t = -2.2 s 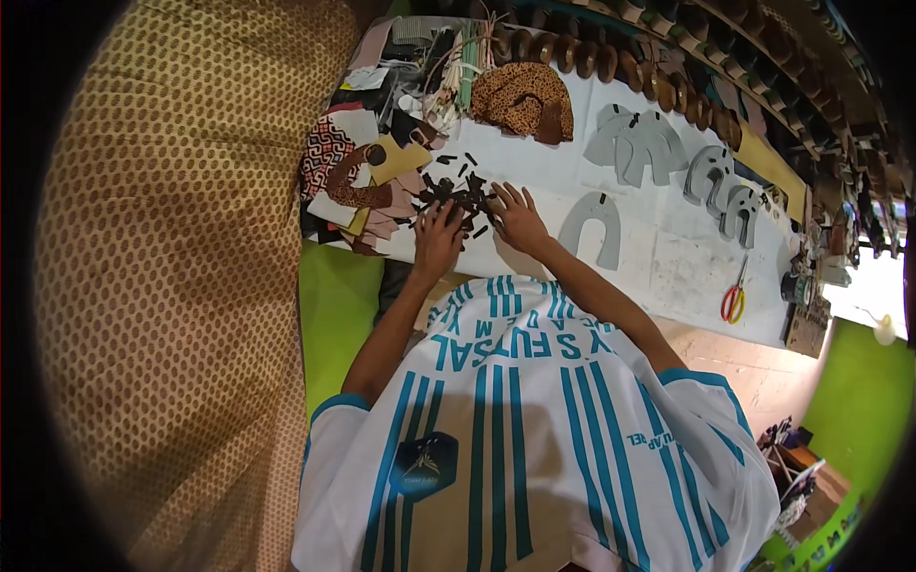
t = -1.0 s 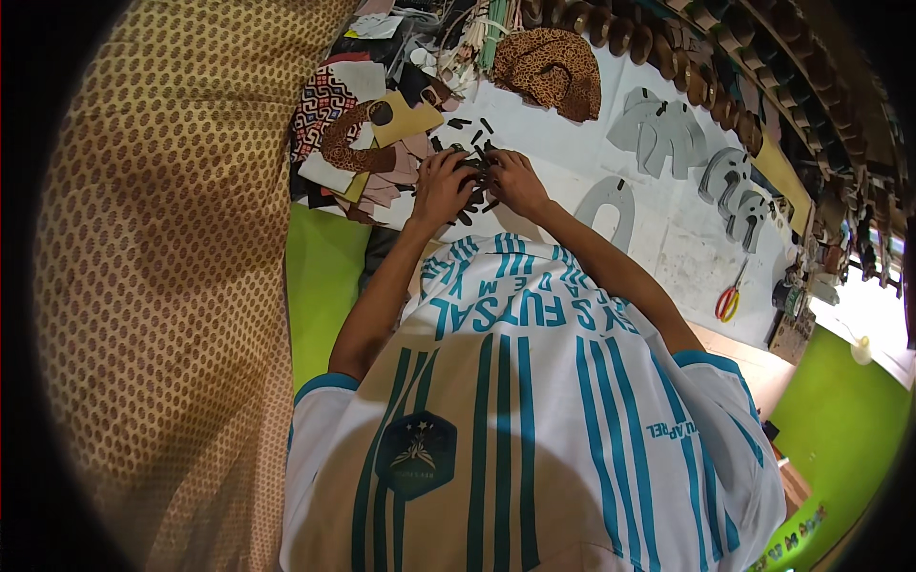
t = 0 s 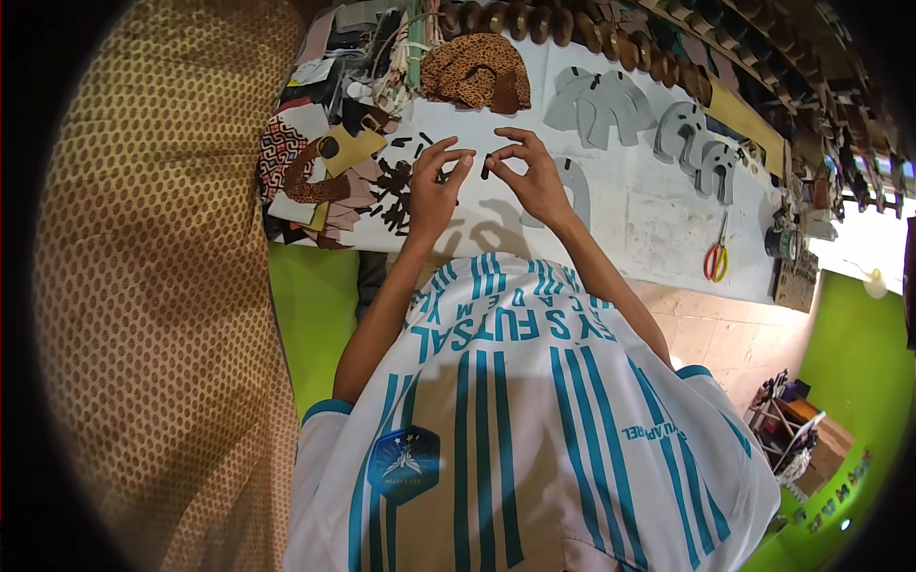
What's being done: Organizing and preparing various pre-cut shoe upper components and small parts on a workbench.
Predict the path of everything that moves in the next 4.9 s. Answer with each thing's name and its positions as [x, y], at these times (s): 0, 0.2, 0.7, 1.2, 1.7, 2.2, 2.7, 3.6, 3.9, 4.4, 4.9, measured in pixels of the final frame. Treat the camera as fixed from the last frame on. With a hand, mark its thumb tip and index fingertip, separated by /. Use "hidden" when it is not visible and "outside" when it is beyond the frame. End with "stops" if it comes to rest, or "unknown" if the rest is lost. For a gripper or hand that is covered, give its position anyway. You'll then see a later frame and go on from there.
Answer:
small black strip: [487, 167] [512, 177] [563, 183] [584, 189] [588, 186] [579, 188] [566, 183] stops
left hand: [470, 161]/[469, 155] [504, 172]/[504, 163] [560, 173]/[554, 172] [584, 186]/[578, 183] [583, 187]/[578, 184] [577, 187]/[574, 183] [558, 185]/[564, 178] stops
right hand: [492, 163]/[493, 161] [515, 180]/[518, 175] [564, 187]/[564, 181] [588, 198]/[589, 194] [600, 194]/[601, 189] [588, 194]/[588, 189] [572, 189]/[574, 187] stops

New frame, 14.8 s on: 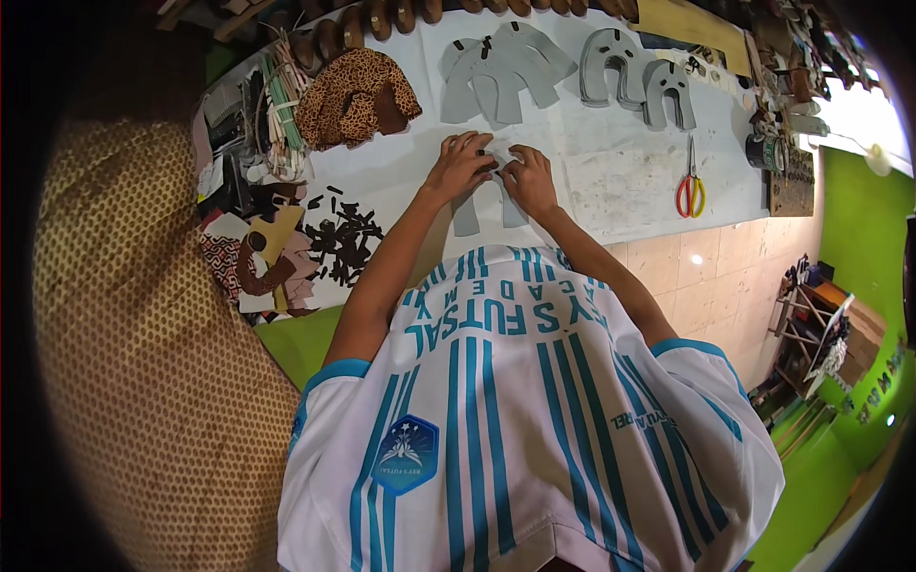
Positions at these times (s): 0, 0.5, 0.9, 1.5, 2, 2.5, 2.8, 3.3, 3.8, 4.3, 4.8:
small black strip: hidden hidden hidden hidden hidden hidden hidden hidden [374, 241] [369, 229] [399, 246]
left hand: [487, 177]/[490, 165] [486, 178]/[491, 165] [484, 183]/[491, 163] [466, 220]/[460, 191] [361, 254]/[348, 240] [362, 246]/[357, 237] [377, 249]/[370, 242] [385, 250]/[378, 247] [368, 243]/[362, 239] [368, 239]/[368, 229] [391, 250]/[387, 245]
right hand: [504, 175]/[506, 169] [502, 172]/[505, 164] [503, 179]/[504, 159] [513, 185]/[495, 163] [420, 231]/[394, 220] [400, 230]/[387, 226] [402, 218]/[388, 212] [397, 223]/[392, 215] [376, 237]/[374, 228] [379, 229]/[381, 230] [400, 243]/[399, 238]

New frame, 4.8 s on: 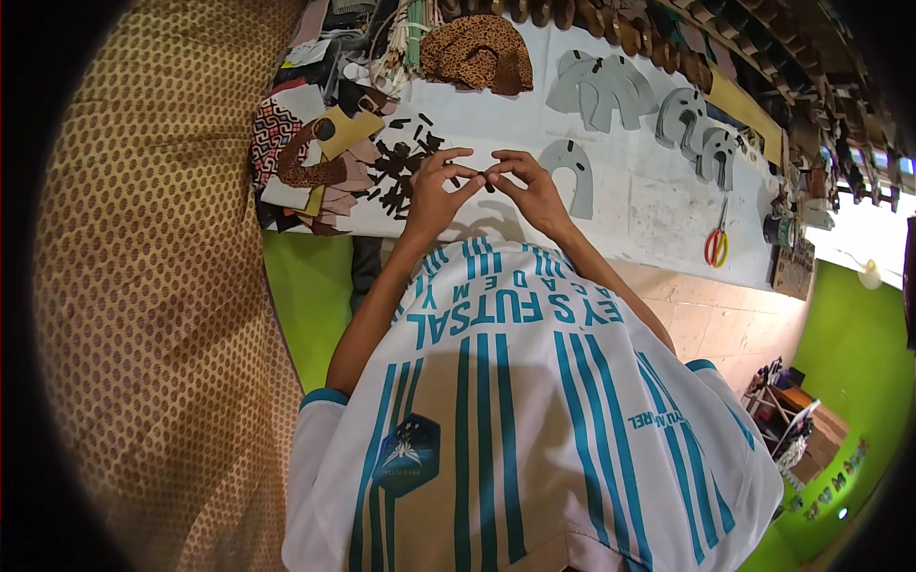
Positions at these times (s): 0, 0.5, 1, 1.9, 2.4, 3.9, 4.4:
small black strip: [488, 182] [510, 193] [529, 190] [548, 169] [544, 185] [536, 166] [539, 163]
left hand: [479, 181]/[474, 177] [509, 190]/[500, 187] [523, 188]/[521, 185] [545, 165]/[543, 160] [546, 178]/[541, 176] [537, 169]/[534, 164] [536, 163]/[532, 158]
right hand: [493, 177]/[490, 175] [511, 186]/[512, 182] [529, 181]/[531, 177] [551, 156]/[552, 155] [554, 175]/[553, 174] [554, 167]/[550, 152] [554, 168]/[550, 153]

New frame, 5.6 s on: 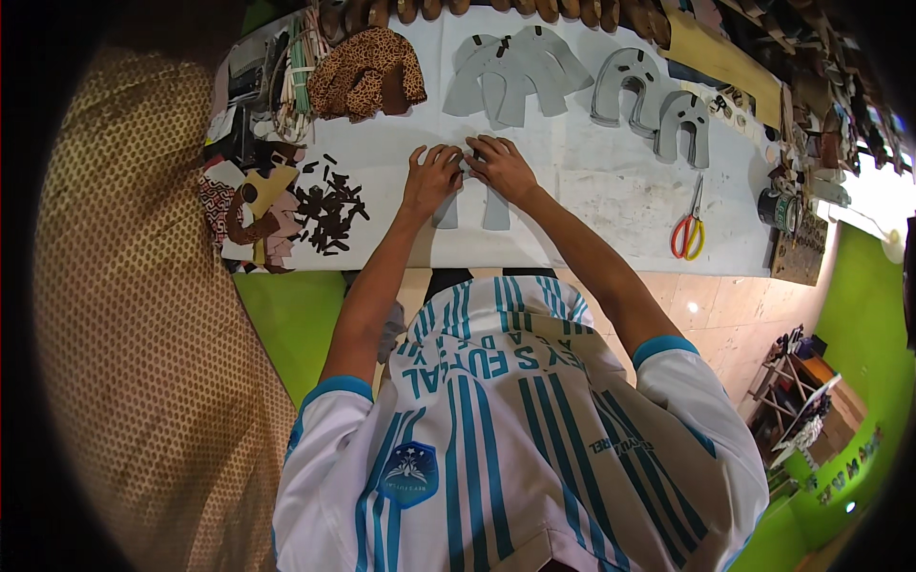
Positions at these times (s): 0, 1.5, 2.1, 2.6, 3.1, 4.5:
right hand: [473, 173]/[467, 156] [473, 176]/[465, 156] [475, 174]/[467, 156] [483, 187]/[468, 169] [505, 178]/[492, 157] [506, 181]/[503, 156]

